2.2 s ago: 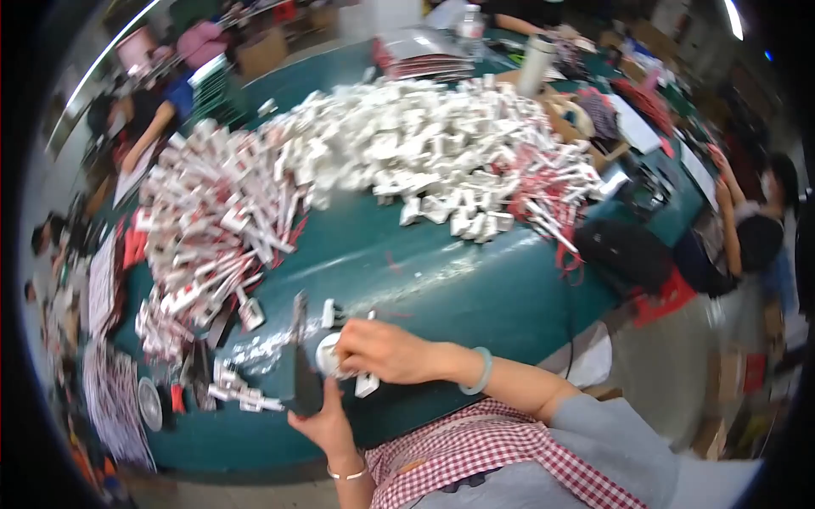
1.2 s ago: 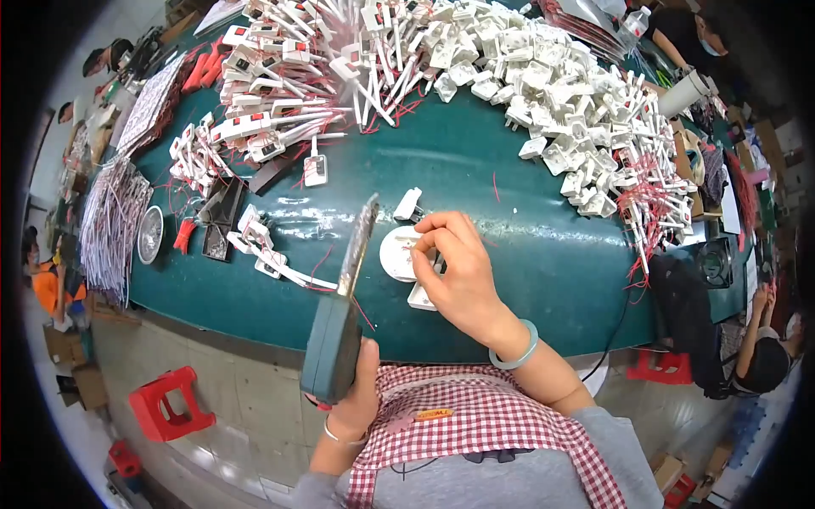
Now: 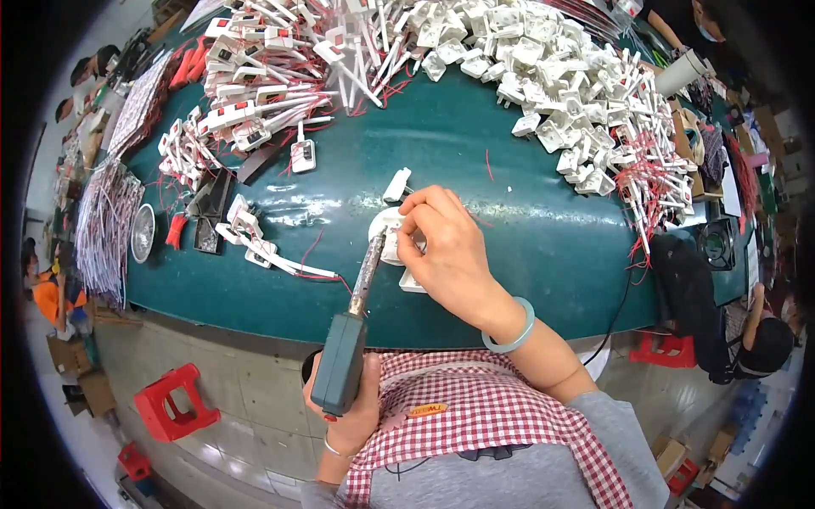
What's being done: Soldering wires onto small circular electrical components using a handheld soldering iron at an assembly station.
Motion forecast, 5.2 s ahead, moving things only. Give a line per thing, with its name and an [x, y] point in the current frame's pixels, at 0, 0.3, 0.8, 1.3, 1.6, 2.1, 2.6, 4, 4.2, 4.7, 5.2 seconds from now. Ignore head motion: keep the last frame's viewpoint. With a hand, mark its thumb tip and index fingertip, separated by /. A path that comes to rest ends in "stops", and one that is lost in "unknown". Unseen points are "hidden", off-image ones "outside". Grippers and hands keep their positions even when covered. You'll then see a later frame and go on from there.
dark green soldering gun: [343, 350] [347, 348] [340, 353] [349, 347] [342, 356] [328, 357] [324, 346] [215, 398] [219, 394] [210, 379] [229, 380]
white switch housing with tube and red wires: [413, 281] [412, 281] [413, 281] [414, 281] [415, 279] [417, 277] [415, 266] [288, 212] stops
white plug base: [393, 242] [393, 242] [393, 242] [393, 242] [393, 242] [393, 242] [392, 226] [267, 197] stops
left hand: [373, 359]/[359, 354] [373, 356]/[361, 351] [368, 362]/[356, 356] [374, 355]/[361, 351] [372, 365]/[358, 359] [362, 359]/[347, 356] [348, 351]/[339, 353] [247, 382]/[232, 377] [243, 380]/[229, 376] [243, 383]/[228, 381] [252, 370]/[242, 362]
right hand: [410, 231]/[413, 228] [409, 231]/[412, 228] [409, 231]/[413, 232] [409, 233]/[413, 234] [408, 234]/[414, 234] [410, 231]/[416, 235] [408, 221]/[410, 218] outside outside [279, 494]/[297, 489] [427, 185]/[426, 172]

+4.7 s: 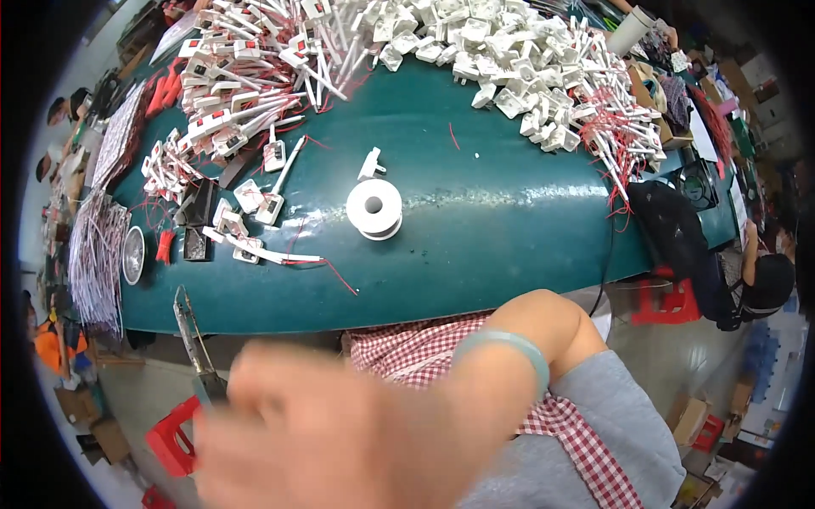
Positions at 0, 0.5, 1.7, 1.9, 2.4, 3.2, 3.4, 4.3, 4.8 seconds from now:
dark green soldering gun: [208, 382] [228, 382] [239, 366] [244, 359] [240, 343] [250, 319] [253, 330] [260, 315] [259, 299]
white plug base: [371, 164] [377, 159] [381, 204] stops
white switch housing with tube and red wires: hidden hidden hidden hidden hidden hidden hidden [417, 141] [440, 140]
left hand: [242, 382]/[227, 383] [250, 368]/[239, 363] [265, 352]/[249, 347] [272, 345]/[256, 338] [269, 330]/[254, 319] [277, 308]/[261, 301] [277, 319]/[263, 313] [297, 308]/[281, 297] [292, 297]/[290, 296]
right hand: [275, 469]/[292, 457] [401, 167]/[398, 155] [383, 242]/[382, 213] [383, 248]/[382, 209] [457, 155]/[465, 141] [381, 110]/[381, 99] [339, 99]/[342, 90] [402, 141]/[410, 133] [439, 120]/[442, 125]

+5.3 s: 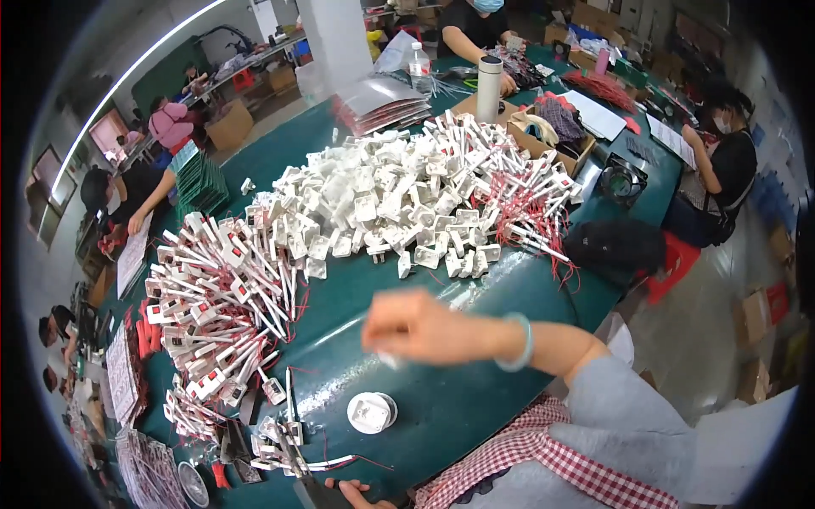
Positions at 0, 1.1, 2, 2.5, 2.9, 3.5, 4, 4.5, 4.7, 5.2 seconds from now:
dark green soldering gun: [313, 491] [368, 481] [352, 485] [382, 500] [378, 503] [377, 505] [373, 503] [372, 464] [358, 471] [395, 472]
white switch housing with tube and red wires: [390, 358] [447, 482] [406, 405] [402, 406] [404, 400] [403, 409] [418, 424] [438, 467] [419, 465] [443, 448]
left hand: [341, 482]/[340, 482] [413, 479]/[377, 470] [388, 478]/[361, 471] [411, 495]/[383, 488] [405, 497]/[376, 492] [406, 497]/[376, 492] [402, 493]/[372, 487] [408, 455]/[376, 449] [394, 454]/[367, 450] [418, 458]/[395, 452]
right hand: [373, 343]/[372, 338] [432, 485]/[426, 480] [392, 396]/[396, 391] [383, 395]/[389, 390] [385, 390]/[390, 389] [389, 397]/[391, 394] [401, 412]/[404, 408] [426, 464]/[417, 451] [444, 468]/[424, 448] [428, 426]/[425, 422]

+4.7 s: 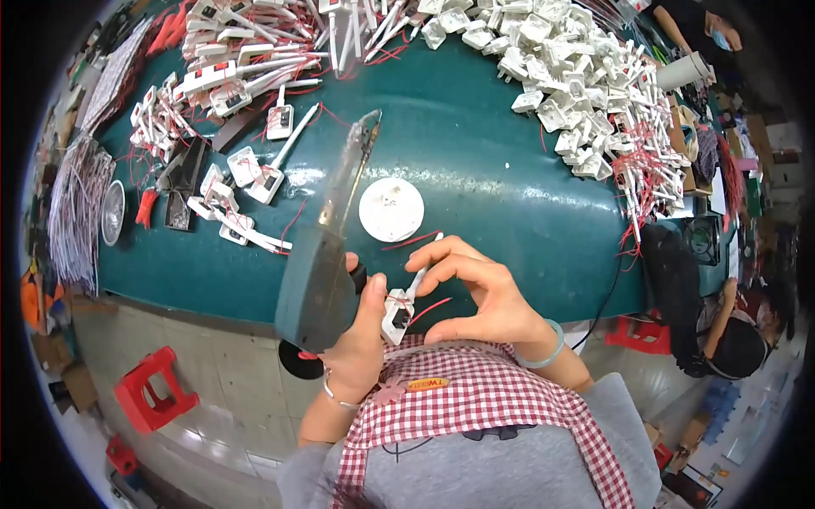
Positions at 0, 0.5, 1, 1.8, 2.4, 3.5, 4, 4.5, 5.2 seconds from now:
dark green soldering gun: [317, 277] [356, 303] [330, 288] [302, 317] [324, 344] [332, 344] [318, 360] [327, 346] [326, 351]
white switch housing with tube and red wires: [397, 316] [452, 314] [433, 318] [426, 239] [423, 233] [424, 230] [422, 231] [422, 234] [418, 239]
left hand: [374, 282]/[346, 257] [391, 303]/[374, 279] [383, 297]/[356, 263] [345, 318]/[337, 303] [355, 347]/[340, 336] [358, 349]/[343, 339] [354, 353]/[338, 344] [356, 349]/[341, 338] [356, 354]/[343, 345]
right hand: [424, 338]/[422, 298] [455, 276]/[453, 268] [413, 301]/[413, 293] [424, 213]/[431, 212] [412, 209]/[420, 205] stops

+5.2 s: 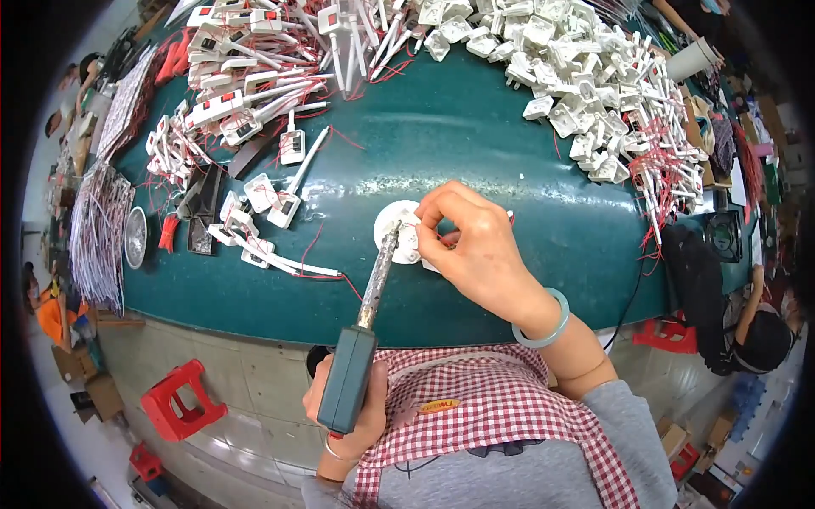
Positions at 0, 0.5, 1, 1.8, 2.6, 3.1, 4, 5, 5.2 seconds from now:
dark green soldering gun: [349, 366] [359, 357] [345, 369] [366, 229] [361, 221] stops
white switch housing with tube and red wires: [434, 258] [433, 258] [433, 259] [435, 259] [423, 272] [438, 256] [433, 267] stops
left hand: [378, 369]/[366, 361] [383, 361]/[368, 354] [378, 363]/[362, 353] [401, 243]/[370, 232] [389, 234]/[362, 224] [389, 232]/[362, 218] [387, 228]/[361, 216] [400, 243]/[379, 227] [405, 241]/[378, 224]
right hand: [422, 227]/[431, 226] [423, 225]/[431, 224] [423, 225]/[432, 224] [427, 225]/[433, 221] [432, 252]/[436, 244] [432, 231]/[434, 225] [428, 245]/[430, 238] [414, 244]/[418, 239] [413, 250]/[418, 244]

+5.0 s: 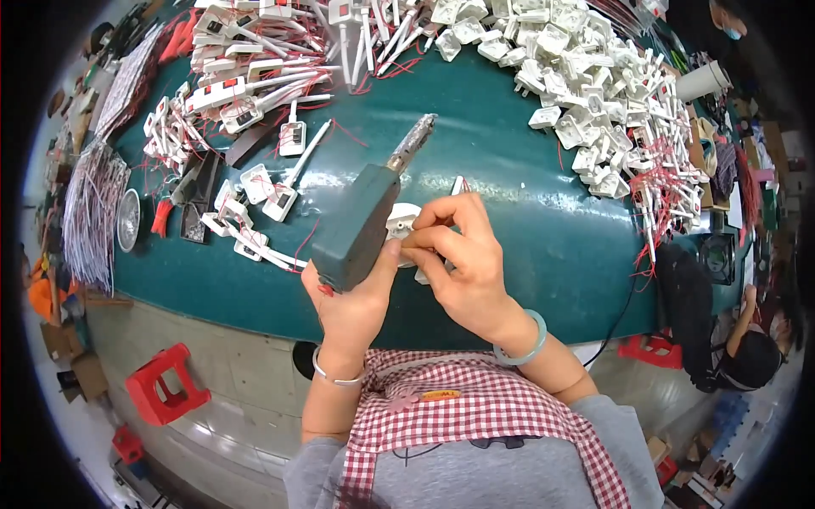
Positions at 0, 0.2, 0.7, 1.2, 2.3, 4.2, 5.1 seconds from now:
dark green soldering gun: [359, 219] [359, 215] [316, 277] [331, 362] [345, 365] [349, 363] [312, 368]
white switch housing with tube and red wires: [425, 274] [425, 275] [430, 264] [424, 261] [425, 250] stops
left hand: [397, 245]/[376, 227] [402, 243]/[376, 224] [355, 290]/[326, 260] [361, 363]/[347, 351] [370, 372]/[351, 362] [371, 370]/[352, 366] [349, 370]/[322, 349]

